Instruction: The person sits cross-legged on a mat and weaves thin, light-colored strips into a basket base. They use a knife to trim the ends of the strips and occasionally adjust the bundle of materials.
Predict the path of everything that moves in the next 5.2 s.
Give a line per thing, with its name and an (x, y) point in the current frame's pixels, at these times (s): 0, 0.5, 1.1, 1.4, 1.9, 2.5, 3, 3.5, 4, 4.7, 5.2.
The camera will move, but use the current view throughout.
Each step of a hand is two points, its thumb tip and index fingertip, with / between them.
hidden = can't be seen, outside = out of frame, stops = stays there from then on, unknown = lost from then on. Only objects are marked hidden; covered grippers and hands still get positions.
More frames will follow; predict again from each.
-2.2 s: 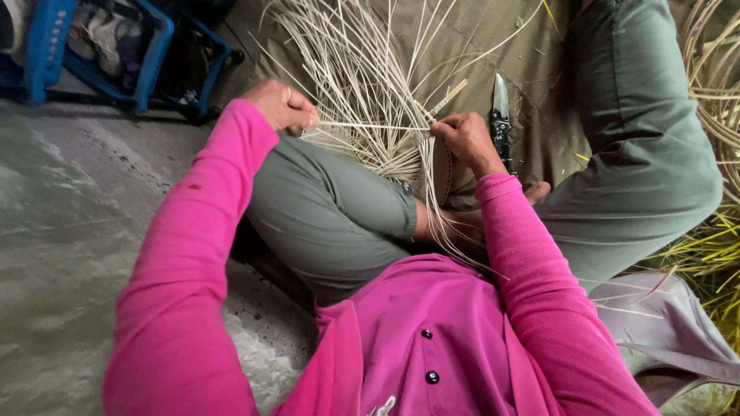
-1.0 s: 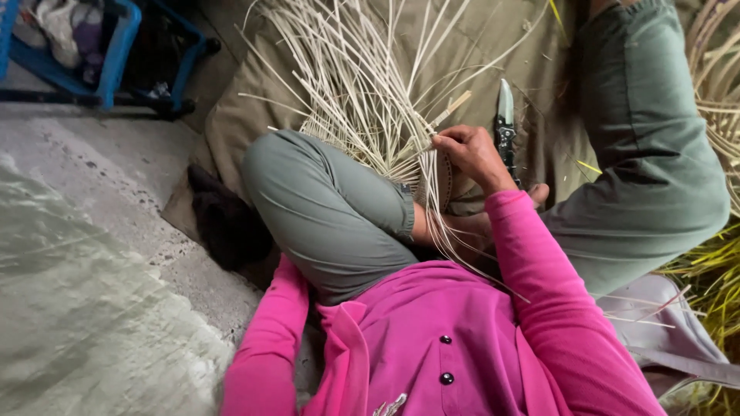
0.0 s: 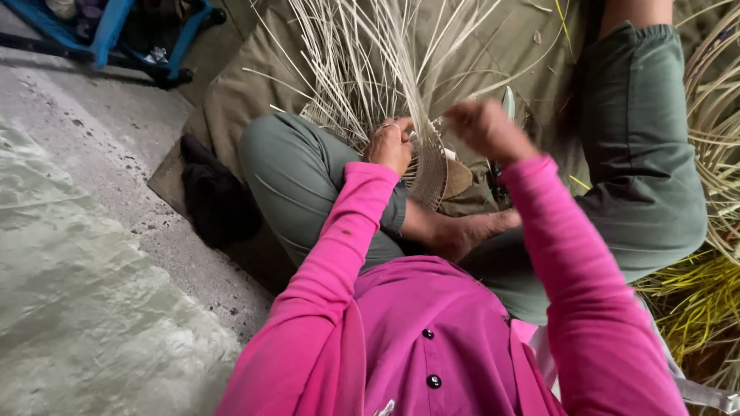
right hand: (456, 126)/(444, 119) (428, 136)/(432, 138) (420, 142)/(425, 145) (420, 145)/(425, 146) (414, 144)/(426, 147) (417, 138)/(417, 135) (420, 142)/(427, 140) (424, 140)/(432, 139) (424, 144)/(433, 143) (426, 142)/(433, 141) (424, 124)/(436, 126)

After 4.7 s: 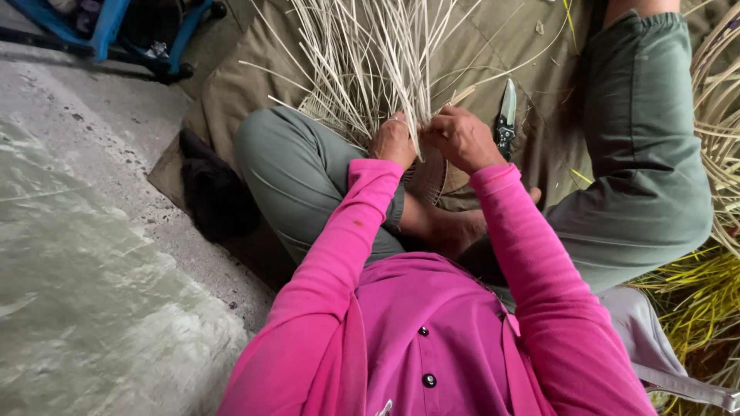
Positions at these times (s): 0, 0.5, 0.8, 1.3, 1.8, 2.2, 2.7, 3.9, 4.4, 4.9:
partly woven basket with long pale strips: (393, 127) (395, 125) (395, 125) (396, 126) (396, 129) (397, 128) (399, 129) (404, 137) (415, 143) (416, 132)
left hand: (415, 135)/(407, 134) (417, 141)/(409, 135) (418, 133)/(414, 131) (424, 139)/(417, 134) (423, 135)/(418, 134) (424, 139)/(419, 134) (424, 137)/(420, 137) (397, 81)/(396, 81) (377, 22)/(366, 19) (435, 120)/(456, 114)
right hand: (424, 138)/(431, 137) (422, 120)/(435, 122) (431, 137)/(436, 136) (431, 122)/(441, 123) (436, 142)/(442, 140) (434, 118)/(443, 124) (435, 123)/(430, 118) (428, 126)/(413, 133) (517, 303)/(504, 316) (494, 145)/(500, 150)

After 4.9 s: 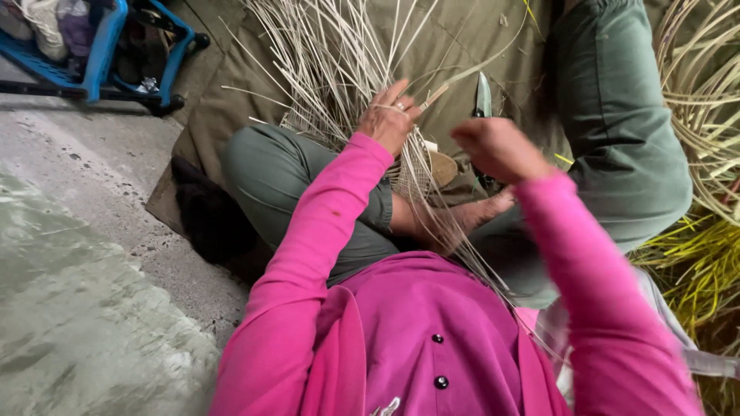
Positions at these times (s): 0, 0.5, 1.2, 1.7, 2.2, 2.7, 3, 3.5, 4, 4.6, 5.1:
left hand: (400, 122)/(419, 114) (402, 127)/(399, 127) (400, 130)/(397, 128) (399, 131)/(397, 128) (398, 130)/(397, 128) (401, 129)/(397, 127) (403, 125)/(408, 116) (404, 120)/(403, 120) (399, 127)/(397, 126) (400, 127)/(402, 123) (404, 126)/(405, 121)
right hand: (456, 140)/(463, 144) (418, 136)/(410, 131) (407, 134)/(409, 128) (411, 127)/(410, 134) (412, 130)/(411, 133) (416, 129)/(414, 134) (418, 136)/(412, 134) (421, 135)/(417, 132) (412, 129)/(410, 130) (413, 129)/(415, 137) (410, 121)/(414, 132)

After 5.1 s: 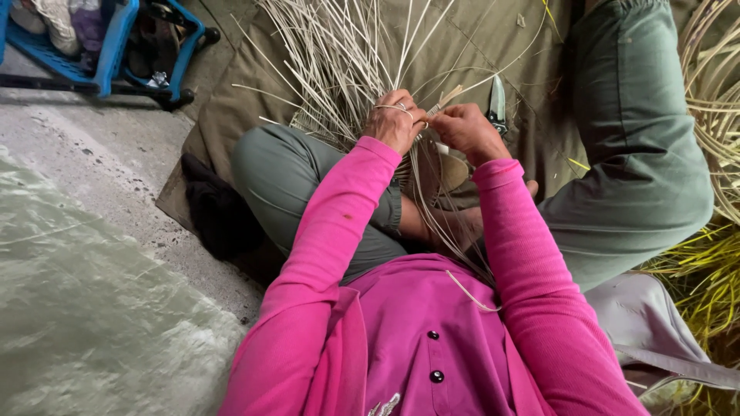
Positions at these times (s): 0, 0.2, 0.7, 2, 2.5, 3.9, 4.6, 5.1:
partly woven basket with long pale strips: (387, 133) (389, 132) (396, 134) stops
folding knife with black handle: (496, 119) (496, 119) (496, 119) (476, 141) (458, 142) stops
left hand: (421, 123)/(423, 118) (423, 124)/(426, 117) (418, 119)/(421, 117) (421, 121)/(421, 123) (443, 118)/(440, 120) (446, 112)/(455, 104) (442, 120)/(442, 125) (444, 117)/(447, 113)
right hand: (428, 118)/(433, 130) (430, 119)/(433, 127) (523, 135)/(539, 119) (469, 149)/(469, 140) (459, 137)/(449, 137) (454, 137)/(452, 148) (456, 136)/(451, 147) (454, 137)/(457, 151)

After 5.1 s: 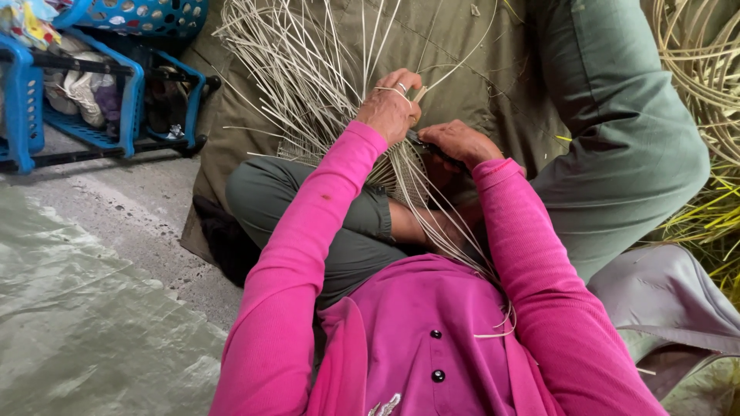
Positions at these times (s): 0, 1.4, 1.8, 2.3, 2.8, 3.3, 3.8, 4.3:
partly woven basket with long pale strips: (376, 143) (372, 140) (370, 141) (367, 141) (365, 139) (361, 141) (363, 143) (357, 141)
folding knife with black handle: (425, 143) (449, 123) (425, 133) (416, 129) (420, 133) (489, 87) (479, 92) (479, 92)
left hand: (414, 118)/(416, 113) (398, 125)/(394, 124) (384, 121)/(378, 123) (388, 119)/(390, 118) (379, 98)/(382, 100) (387, 116)/(402, 105) (296, 100)/(300, 76) (347, 104)/(346, 95)
right hand: (421, 136)/(427, 149) (453, 136)/(452, 129) (430, 138)/(429, 130) (420, 132)/(419, 134) (424, 133)/(420, 138) (482, 110)/(495, 90) (416, 133)/(413, 132) (393, 132)/(391, 133)

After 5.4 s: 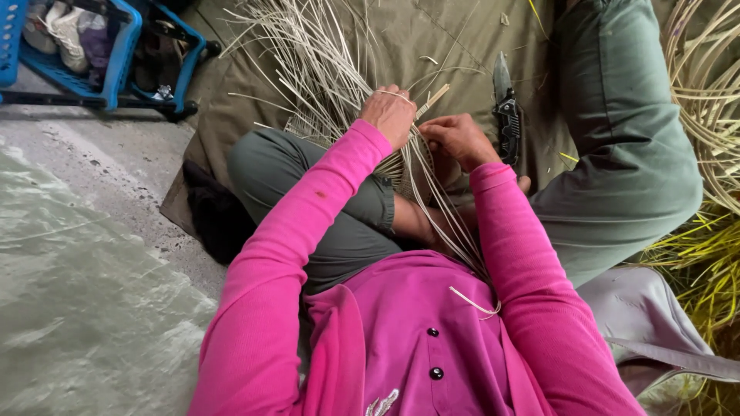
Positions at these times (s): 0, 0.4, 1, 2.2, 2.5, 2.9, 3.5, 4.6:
left hand: (402, 122)/(403, 123) (396, 121)/(390, 123) (409, 131)/(404, 127) (398, 107)/(403, 94) (412, 125)/(406, 128) (410, 128)/(408, 128) (416, 137)/(414, 133) (405, 127)/(403, 127)
right hand: (423, 132)/(419, 127) (413, 134)/(416, 132) (417, 131)/(416, 123) (577, 43)/(576, 28) (432, 128)/(439, 141) (419, 130)/(421, 137) (411, 148)/(408, 152) (413, 130)/(412, 126)

